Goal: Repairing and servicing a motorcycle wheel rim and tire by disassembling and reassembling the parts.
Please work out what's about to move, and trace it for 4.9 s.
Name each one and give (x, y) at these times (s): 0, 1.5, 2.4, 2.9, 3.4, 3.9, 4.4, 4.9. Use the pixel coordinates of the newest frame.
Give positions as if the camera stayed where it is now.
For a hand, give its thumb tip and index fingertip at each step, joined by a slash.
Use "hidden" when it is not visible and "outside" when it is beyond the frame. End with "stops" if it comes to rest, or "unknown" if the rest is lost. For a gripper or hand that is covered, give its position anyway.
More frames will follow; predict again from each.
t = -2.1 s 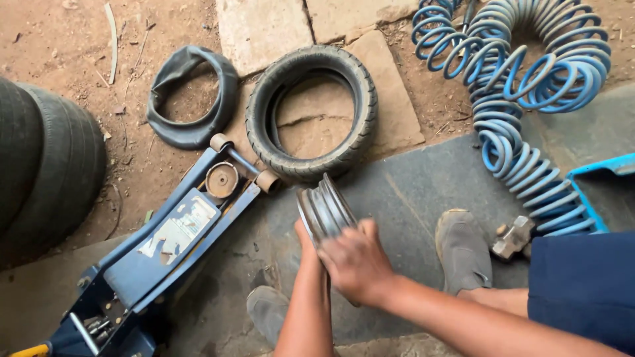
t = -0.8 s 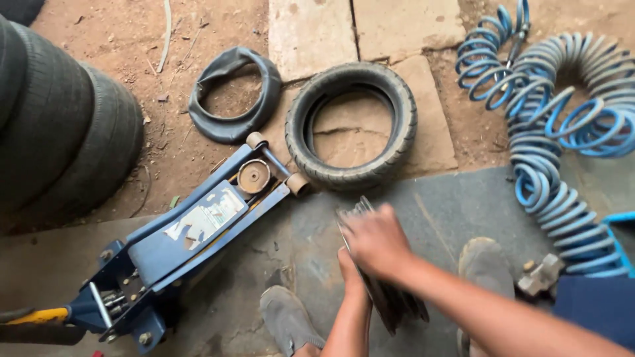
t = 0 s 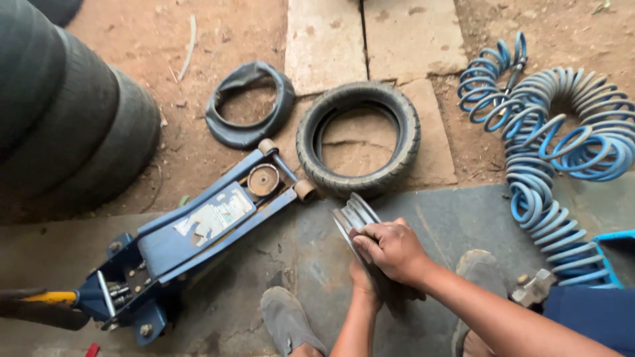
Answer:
silver metal wheel rim: (369, 243) (369, 240) (373, 271) (366, 256) (357, 235) (357, 223) (371, 252) (362, 227)
small piece of sandpaper: (359, 236) hidden hidden (352, 230) (351, 257) (351, 251) (352, 244) (352, 238)
left hand: (352, 237)/(371, 232) (351, 247)/(362, 249) (355, 237)/(366, 241) (349, 237)/(360, 239) (343, 225)/(353, 225) (349, 219)/(358, 222) (347, 214)/(355, 221) (345, 211)/(353, 221)

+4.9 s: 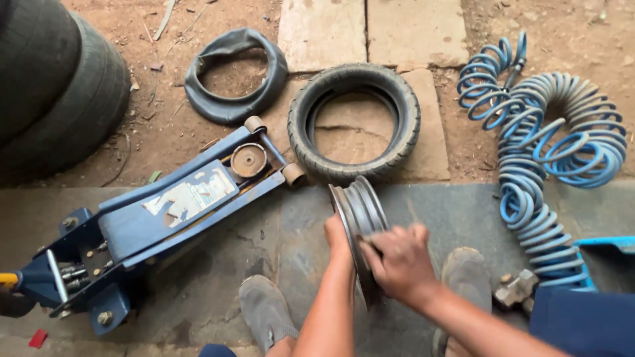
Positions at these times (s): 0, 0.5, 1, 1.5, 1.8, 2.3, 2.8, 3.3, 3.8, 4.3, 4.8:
silver metal wheel rim: (361, 223) (361, 222) (350, 224) (361, 258) (349, 232) (350, 218) (351, 225) (365, 262) (364, 263) (353, 233) (349, 234)
small piece of sandpaper: (363, 239) (364, 233) hidden hidden hidden hidden hidden hidden hidden (359, 253) hidden
left hand: (345, 204)/(351, 215) (343, 202)/(356, 216) (344, 221)/(355, 223) (338, 220)/(351, 221) (330, 217)/(347, 220) (337, 216)/(352, 216) (345, 222)/(356, 224) (342, 219)/(357, 229) (346, 221)/(356, 229) (337, 228)/(352, 227) (336, 230)/(352, 232)
right hand: (360, 238)/(367, 234) (361, 235)/(368, 238) (358, 242)/(365, 244) (346, 205)/(349, 208) (342, 212)/(348, 214) (353, 226)/(358, 228) (351, 238)/(357, 236) (348, 223)/(357, 225) (345, 221)/(353, 221) (355, 256)/(358, 253) (346, 244)/(350, 240)

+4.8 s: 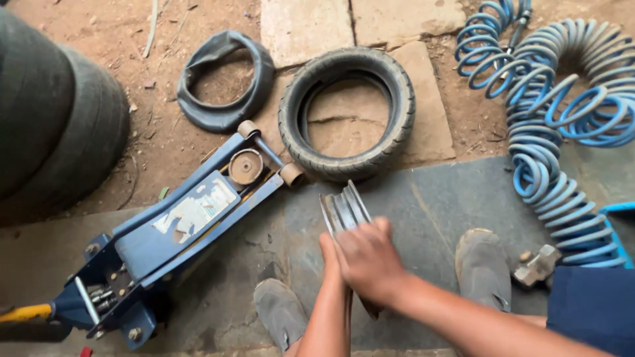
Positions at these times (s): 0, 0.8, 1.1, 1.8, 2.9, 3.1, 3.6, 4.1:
silver metal wheel rim: (347, 226) (346, 223) (343, 221) (337, 207) (336, 211) (341, 219) (339, 213) (347, 234)
left hand: (334, 224)/(350, 224) (328, 235)/(347, 233) (326, 230)/(343, 229) (326, 207)/(337, 207) (331, 209)/(340, 213) stops
right hand: (335, 244)/(338, 239) (330, 226)/(334, 225) (331, 241)/(335, 241) (335, 230)/(335, 229) (331, 223)/(333, 222) (344, 243)/(342, 239) (337, 225)/(337, 221) (326, 220)/(330, 219)

